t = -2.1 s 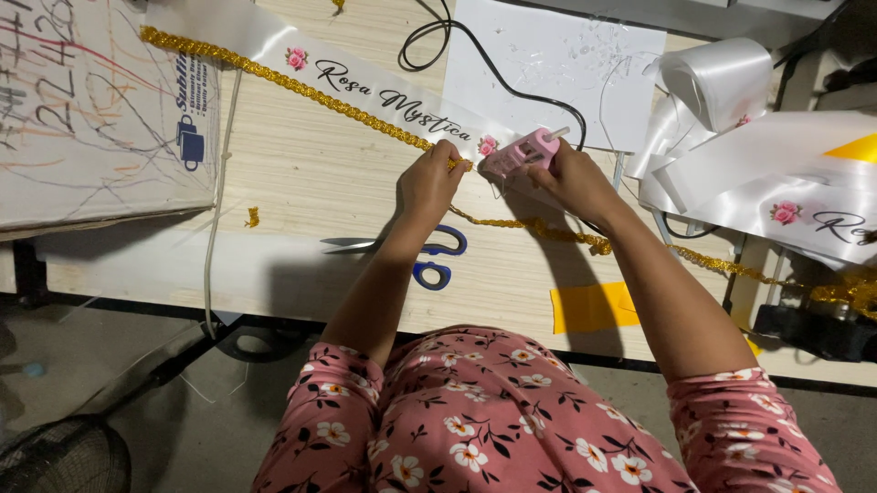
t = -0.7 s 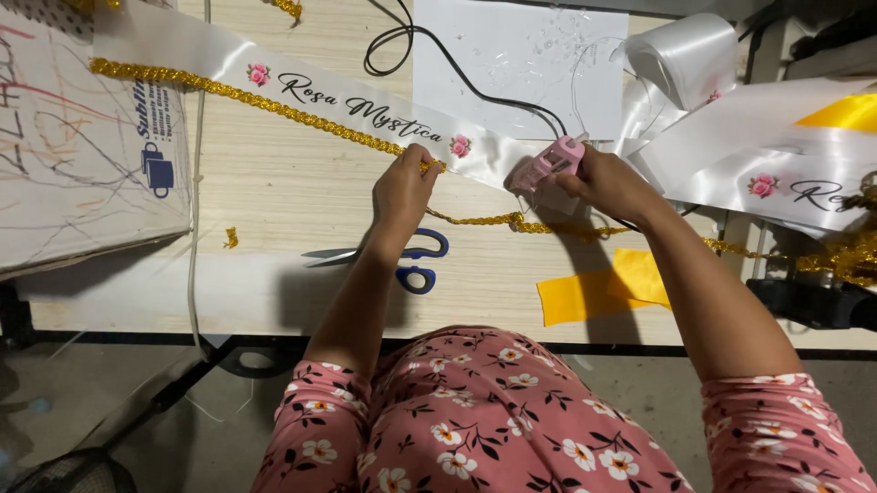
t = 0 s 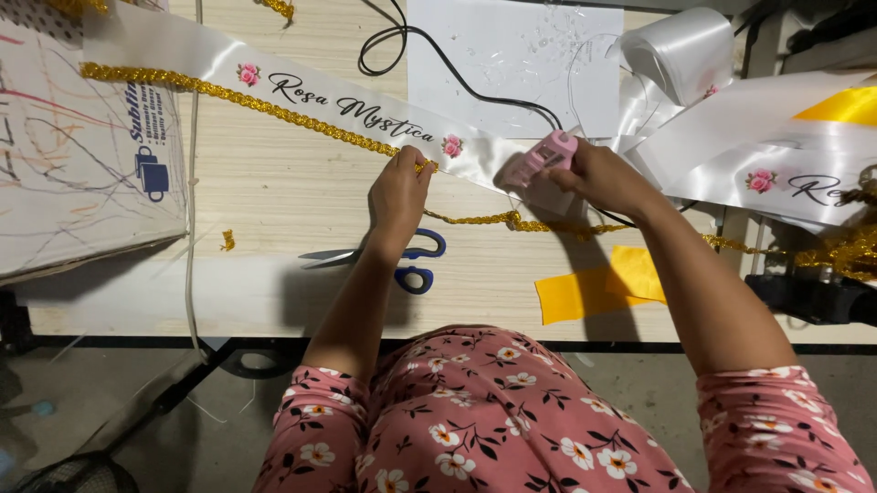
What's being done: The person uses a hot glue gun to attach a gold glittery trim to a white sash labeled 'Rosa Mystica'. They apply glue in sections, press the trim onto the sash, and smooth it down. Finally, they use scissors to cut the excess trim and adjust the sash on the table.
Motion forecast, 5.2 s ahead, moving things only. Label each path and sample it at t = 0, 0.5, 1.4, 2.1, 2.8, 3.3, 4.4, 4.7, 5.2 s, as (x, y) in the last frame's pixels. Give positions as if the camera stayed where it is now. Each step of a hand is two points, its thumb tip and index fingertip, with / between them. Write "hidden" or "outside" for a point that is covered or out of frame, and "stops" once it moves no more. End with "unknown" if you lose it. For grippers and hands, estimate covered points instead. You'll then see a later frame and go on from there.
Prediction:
pink hot glue gun: (541, 159) (538, 161) (558, 166) (642, 68) (614, 61) stops
left hand: (434, 166)/(418, 164) (433, 165)/(417, 163) (432, 165)/(417, 163) (428, 170)/(408, 160) (432, 167)/(417, 160) (419, 169)/(417, 165) (417, 184)/(433, 166) stops
right hand: (551, 173)/(556, 160) (546, 178)/(552, 161) (567, 184)/(567, 167) (634, 91)/(640, 80) (455, 216)/(454, 202) (449, 211)/(451, 211) (531, 212)/(535, 214) (530, 207)/(541, 212) (531, 205)/(540, 212)

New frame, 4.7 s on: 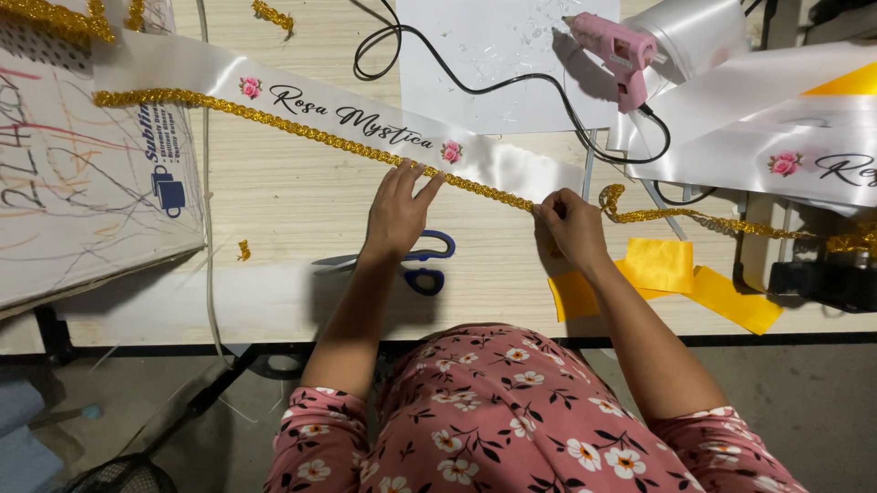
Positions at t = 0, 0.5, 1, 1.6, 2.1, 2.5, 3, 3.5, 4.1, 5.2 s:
left hand: (418, 191)/(439, 173) (416, 191)/(439, 173) (418, 192)/(439, 175) (415, 194)/(439, 175) (416, 194)/(439, 175) (416, 189)/(424, 160) (415, 182)/(412, 147) (416, 181)/(408, 144) (420, 178)/(408, 143) (466, 189)/(412, 145)
right hand: (537, 208)/(548, 212) (537, 205)/(547, 211) (535, 206)/(547, 211) (537, 207)/(543, 195) (527, 208)/(529, 197) (536, 209)/(533, 198) (531, 214)/(524, 199) (521, 213)/(523, 200) (521, 215)/(511, 199) (513, 214)/(510, 200)

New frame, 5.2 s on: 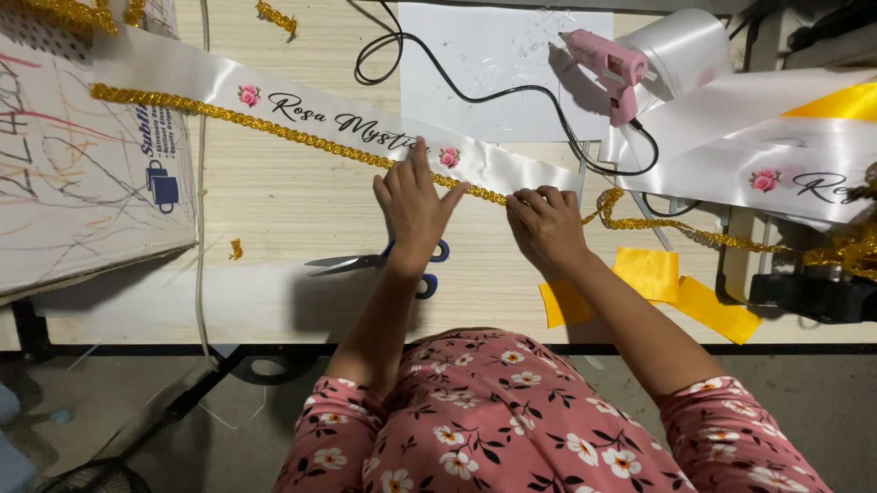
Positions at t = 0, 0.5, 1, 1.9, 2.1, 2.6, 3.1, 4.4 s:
left hand: (465, 186)/(414, 139) (411, 175)/(391, 150) (335, 158)/(341, 158) (446, 221)/(449, 206) (444, 220)/(447, 205) (445, 220)/(449, 205) (448, 222)/(450, 205) (444, 216)/(448, 203)
right hand: (511, 211)/(509, 197) (513, 211)/(511, 197) (511, 209)/(509, 196) (516, 208)/(513, 194) (519, 204)/(518, 190) (513, 205)/(509, 196) (459, 214)/(461, 200) (516, 224)/(524, 218)

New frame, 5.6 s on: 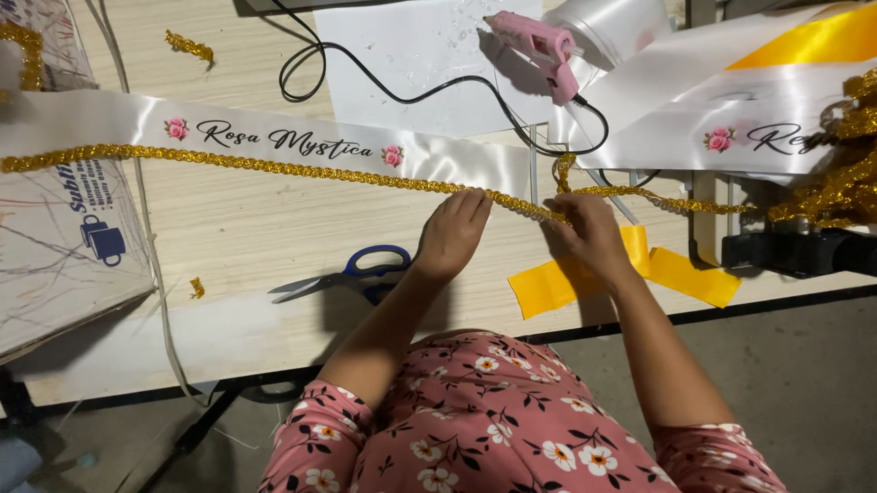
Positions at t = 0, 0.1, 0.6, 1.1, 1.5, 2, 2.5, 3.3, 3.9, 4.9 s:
pink hot glue gun: (539, 47) (539, 47) (539, 47) (539, 47) (539, 47) (539, 47) (539, 47) (536, 38) (541, 0) (527, 162)
left hand: (477, 220)/(486, 198) (477, 221)/(486, 197) (475, 217)/(484, 196) (476, 219)/(486, 197) (477, 216)/(486, 196) (478, 218)/(486, 199) (478, 194)/(476, 182) (471, 195)/(469, 193) (476, 196)/(472, 191) (465, 179)/(453, 179)
right hand: (553, 222)/(557, 198) (563, 218)/(566, 199) (608, 203)/(623, 198) (570, 180)/(585, 178) (691, 199)/(695, 186) (622, 127)/(645, 107) (534, 211)/(540, 204) (534, 82)/(564, 42) (547, 33)/(567, 21) (541, 182)/(546, 167)

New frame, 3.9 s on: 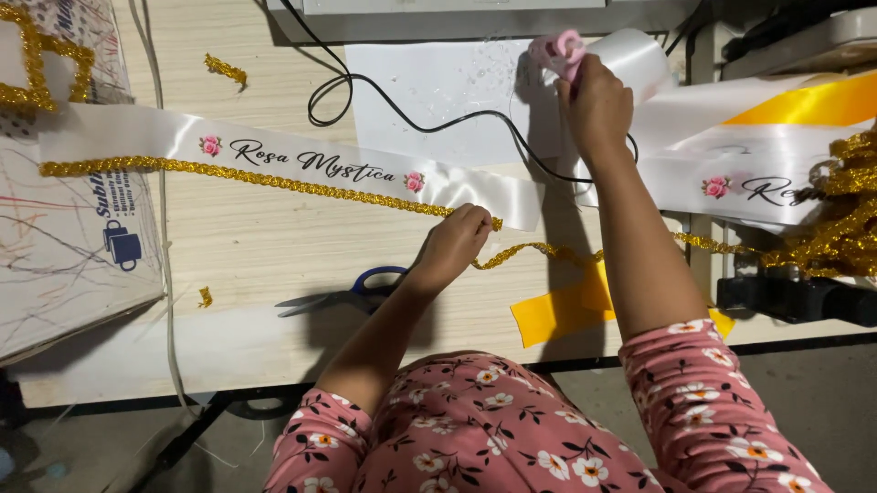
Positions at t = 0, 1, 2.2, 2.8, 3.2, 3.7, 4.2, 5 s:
pink hot glue gun: (562, 55) (542, 198) (532, 192) (551, 194) (562, 194) (564, 202) (615, 110) (561, 100)
left hand: (489, 228)/(485, 223) (479, 210)/(468, 210) (470, 203)/(465, 203) (469, 204)/(464, 203) (469, 205)/(463, 204) (468, 204)/(463, 205) (464, 215)/(459, 214) (481, 216)/(479, 213)
right hand: (563, 81)/(583, 72) (552, 218)/(556, 204) (540, 209)/(555, 193) (561, 213)/(571, 193) (572, 212)/(580, 194) (568, 220)/(581, 198) (607, 131)/(610, 118) (502, 233)/(502, 229)

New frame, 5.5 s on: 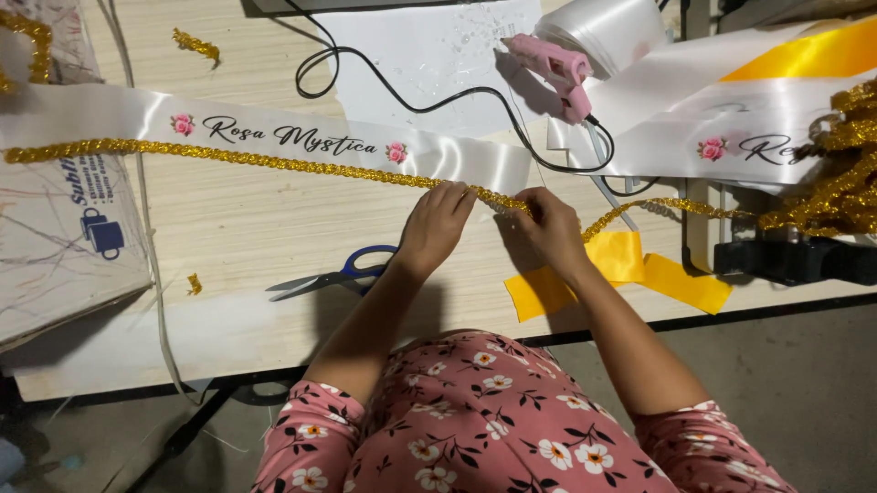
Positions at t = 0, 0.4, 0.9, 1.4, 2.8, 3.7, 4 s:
right hand: (514, 211)/(520, 201) (524, 217)/(527, 202) (540, 198)/(537, 195) (527, 196)/(535, 196) (518, 214)/(518, 205) (506, 224)/(507, 207) (523, 225)/(524, 210)

